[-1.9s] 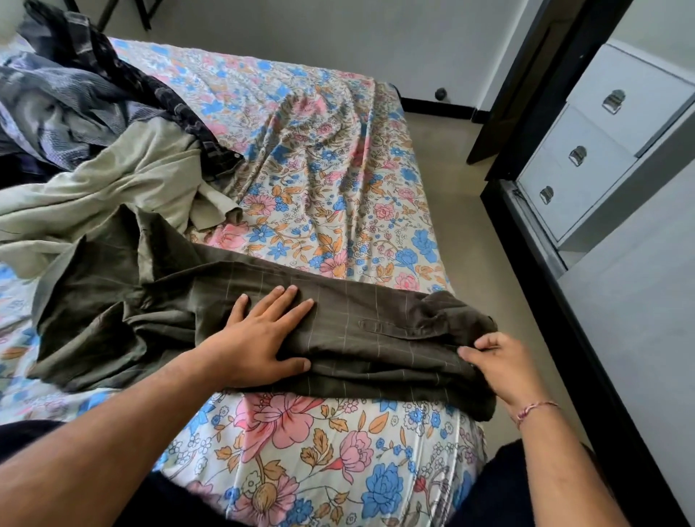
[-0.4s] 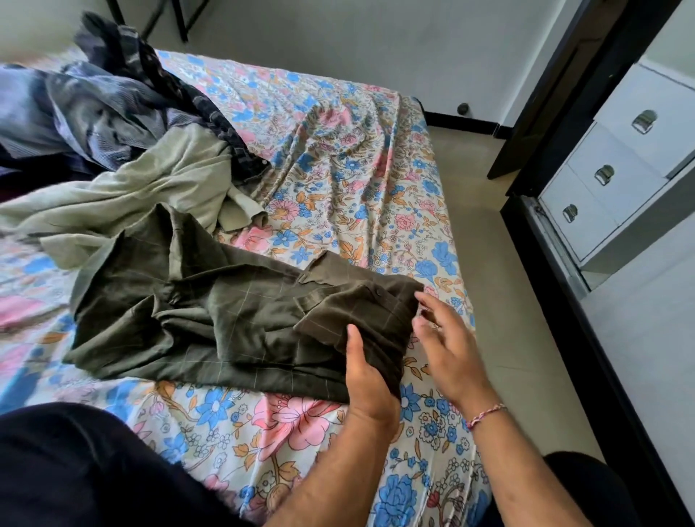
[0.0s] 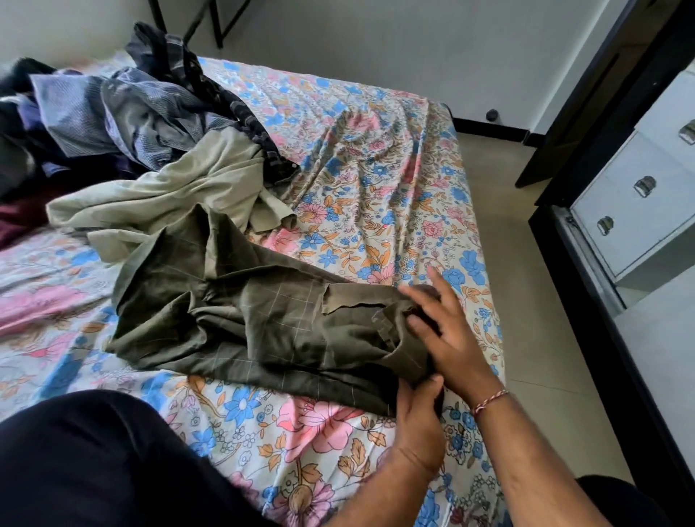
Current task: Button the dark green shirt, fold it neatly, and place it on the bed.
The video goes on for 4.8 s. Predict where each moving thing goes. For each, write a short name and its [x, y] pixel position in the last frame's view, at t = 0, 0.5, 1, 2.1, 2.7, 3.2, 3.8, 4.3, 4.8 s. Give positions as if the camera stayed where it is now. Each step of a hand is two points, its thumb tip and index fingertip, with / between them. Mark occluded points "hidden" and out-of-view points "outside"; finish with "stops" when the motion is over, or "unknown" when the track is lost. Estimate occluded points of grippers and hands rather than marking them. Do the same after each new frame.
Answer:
dark green shirt: [271, 321] [284, 317] [334, 328] [320, 321] [319, 327] [352, 231] [332, 304] outside hidden
left hand: [445, 378]/[426, 346] [455, 351]/[405, 297] [444, 306]/[439, 310] [391, 316]/[393, 298] [303, 284]/[298, 277] [273, 237]/[319, 263] [311, 286]/[305, 281] outside unknown
right hand: [410, 317]/[401, 289] [446, 323]/[448, 316] [483, 303]/[444, 296] [459, 317]/[437, 303] [354, 316]/[355, 311] [334, 291]/[308, 259] [360, 313]/[347, 288] [4, 215]/[6, 211] outside

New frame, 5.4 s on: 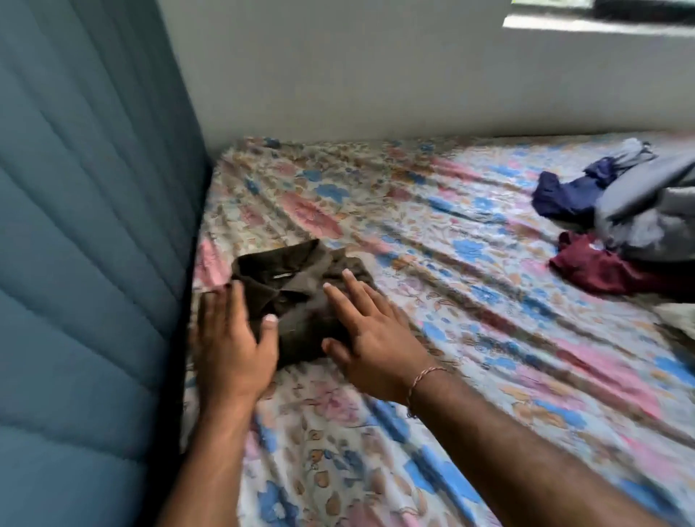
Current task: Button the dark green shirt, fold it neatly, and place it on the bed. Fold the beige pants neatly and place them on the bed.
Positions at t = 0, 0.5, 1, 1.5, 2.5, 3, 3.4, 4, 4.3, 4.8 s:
beige pants: [679, 317] outside outside hidden hidden hidden hidden hidden hidden hidden
left hand: [269, 321]/[238, 288] outside outside outside outside unknown
right hand: [320, 339]/[322, 282] outside outside unknown

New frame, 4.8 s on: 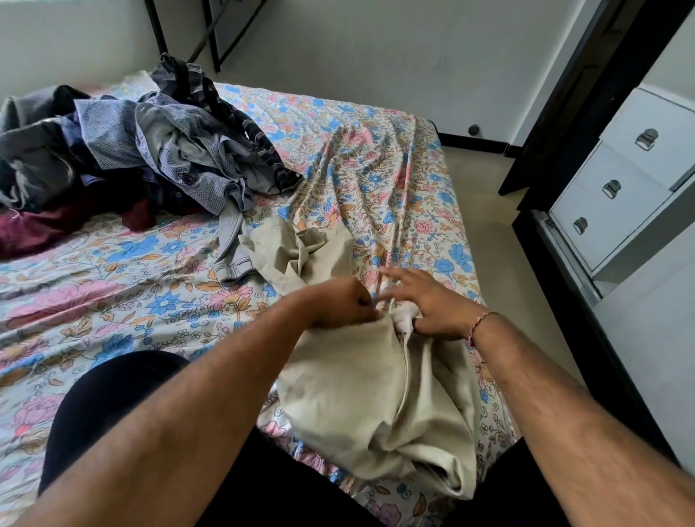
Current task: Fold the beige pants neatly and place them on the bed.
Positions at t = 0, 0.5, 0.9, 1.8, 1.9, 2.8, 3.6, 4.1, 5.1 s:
beige pants: [369, 369] [362, 384] [371, 383] [465, 18] outside outside outside [560, 97] outside
left hand: [377, 311]/[368, 312] [385, 345]/[389, 339] [322, 356]/[310, 347] outside unknown
right hand: [420, 318]/[380, 300] [397, 344]/[400, 338] [462, 368]/[469, 346] outside unknown

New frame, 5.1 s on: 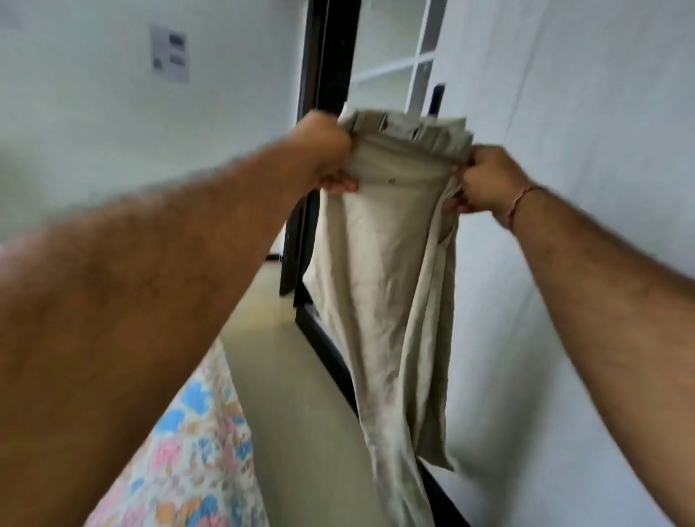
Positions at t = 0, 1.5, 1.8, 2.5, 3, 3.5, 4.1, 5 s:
beige pants: [386, 293] outside [17, 522] outside [17, 519] [34, 515] outside [36, 514]
left hand: [347, 144]/[352, 151] outside outside outside outside outside outside outside
right hand: [460, 173]/[448, 177] [115, 524]/[92, 504] outside outside outside/[79, 520] outside outside outside

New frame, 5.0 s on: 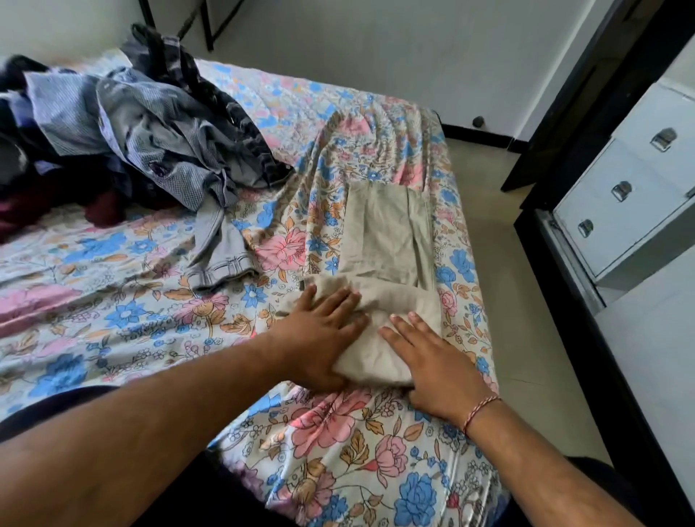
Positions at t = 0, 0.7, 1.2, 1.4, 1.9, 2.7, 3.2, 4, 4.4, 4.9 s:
beige pants: [380, 293] [382, 327] [385, 313] [396, 318] [391, 340] [358, 349] [374, 344] [349, 368] [352, 361] [336, 370]
left hand: [351, 376]/[368, 310] [356, 286]/[363, 269] [350, 373]/[371, 311] [349, 361]/[356, 353] [363, 274]/[368, 263] [355, 351]/[357, 349] [370, 269]/[363, 273] [340, 323]/[328, 286] [286, 395]/[279, 386] [312, 398]/[293, 382]
right hand: [406, 382]/[381, 320] [434, 314]/[435, 296] [407, 384]/[393, 312] [430, 389]/[396, 348] [454, 314]/[452, 281] [366, 350]/[362, 334] [414, 336]/[411, 328] [388, 325]/[389, 295] [404, 340]/[427, 317] [388, 377]/[390, 342]

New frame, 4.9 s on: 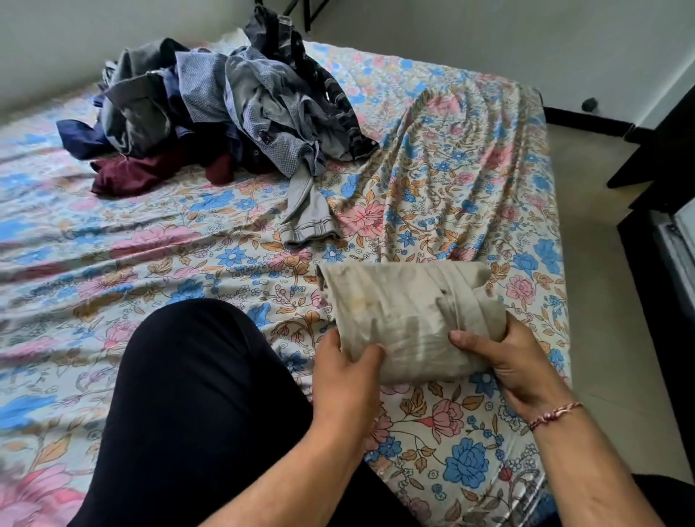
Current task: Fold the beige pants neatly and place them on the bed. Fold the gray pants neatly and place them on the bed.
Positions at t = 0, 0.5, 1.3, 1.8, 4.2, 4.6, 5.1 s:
beige pants: [410, 318] hidden outside outside outside outside hidden
gray pants: [136, 103] [136, 103] [136, 103] [136, 103] [286, 34] [294, 12] outside
left hand: [382, 345]/[366, 329] [103, 197]/[92, 179] outside [9, 209]/outside outside outside unknown
right hand: [456, 341]/[460, 313] [164, 226]/[181, 181] outside [114, 217]/[134, 194] outside outside outside

